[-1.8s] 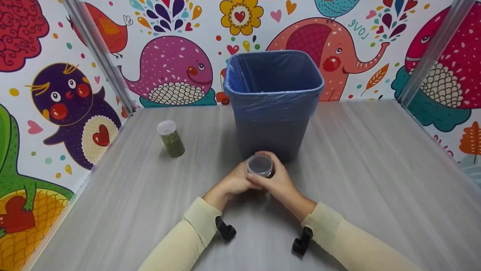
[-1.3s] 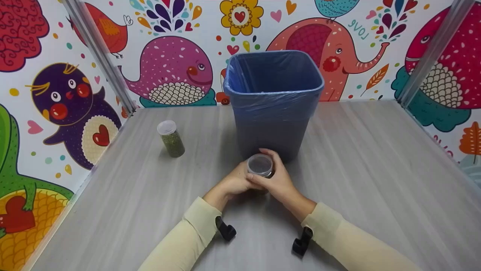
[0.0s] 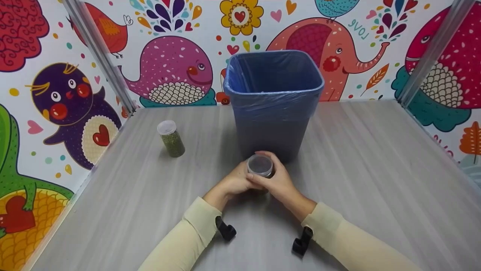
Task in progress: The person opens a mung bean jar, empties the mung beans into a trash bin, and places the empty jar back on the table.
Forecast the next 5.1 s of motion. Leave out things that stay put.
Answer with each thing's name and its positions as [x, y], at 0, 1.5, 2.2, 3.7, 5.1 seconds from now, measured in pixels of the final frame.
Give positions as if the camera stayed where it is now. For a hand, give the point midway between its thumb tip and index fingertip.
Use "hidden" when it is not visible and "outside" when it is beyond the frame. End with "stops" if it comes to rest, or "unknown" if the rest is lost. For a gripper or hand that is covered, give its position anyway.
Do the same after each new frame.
clear round jar lid: [259, 164] [260, 164] [260, 164] [260, 163] [292, 157]
right hand: [252, 166] [253, 168] [252, 167] [254, 166] [287, 161]

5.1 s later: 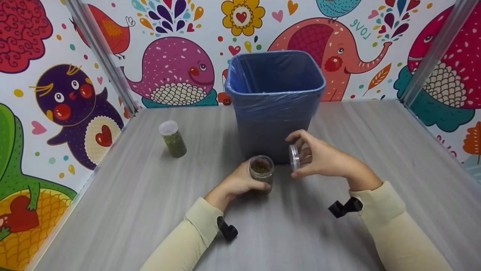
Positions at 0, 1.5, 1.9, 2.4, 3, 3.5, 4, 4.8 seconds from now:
clear round jar lid: [294, 157] [353, 151] [360, 148] [362, 149] stops
right hand: [289, 162] [351, 153] [358, 153] [362, 154] [362, 153] [369, 120] [358, 94] [294, 96]

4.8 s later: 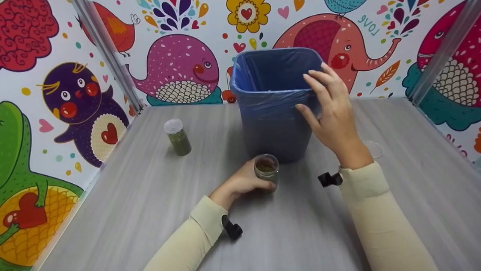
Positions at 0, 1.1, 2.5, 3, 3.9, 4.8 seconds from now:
clear wide plastic jar: [266, 172] [265, 171] [210, 125] [205, 97] [227, 59] [230, 61]
blue lined trash bin: [279, 104] [279, 104] [283, 113] stops
left hand: [273, 177] [272, 174] [214, 118] [212, 84] [238, 57] [244, 60]
right hand: [300, 94] [303, 98] [307, 107] stops

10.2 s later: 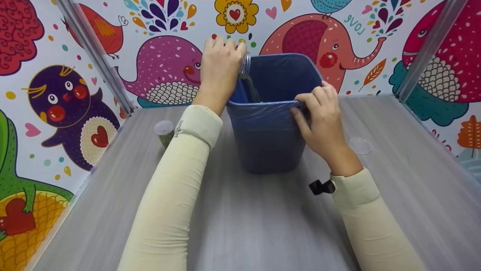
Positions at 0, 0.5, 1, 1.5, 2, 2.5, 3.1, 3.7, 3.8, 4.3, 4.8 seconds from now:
clear wide plastic jar: [227, 61] [228, 61] [230, 61] [230, 61] [231, 61] [232, 60] [233, 60] [234, 60] stops

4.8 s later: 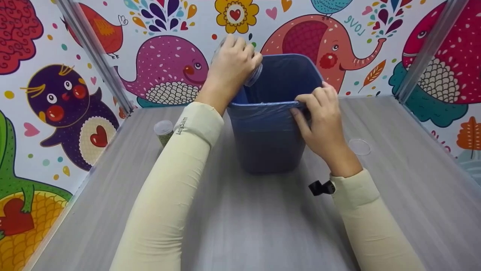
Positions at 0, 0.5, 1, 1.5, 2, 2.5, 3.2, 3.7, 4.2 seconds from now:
clear wide plastic jar: [238, 61] [239, 61] [241, 62] [242, 63] [252, 61] [243, 59] [227, 60] [205, 80] [199, 106]
left hand: [244, 63] [249, 63] [251, 66] [253, 67] [260, 60] [254, 55] [238, 54] [217, 72] [209, 97]

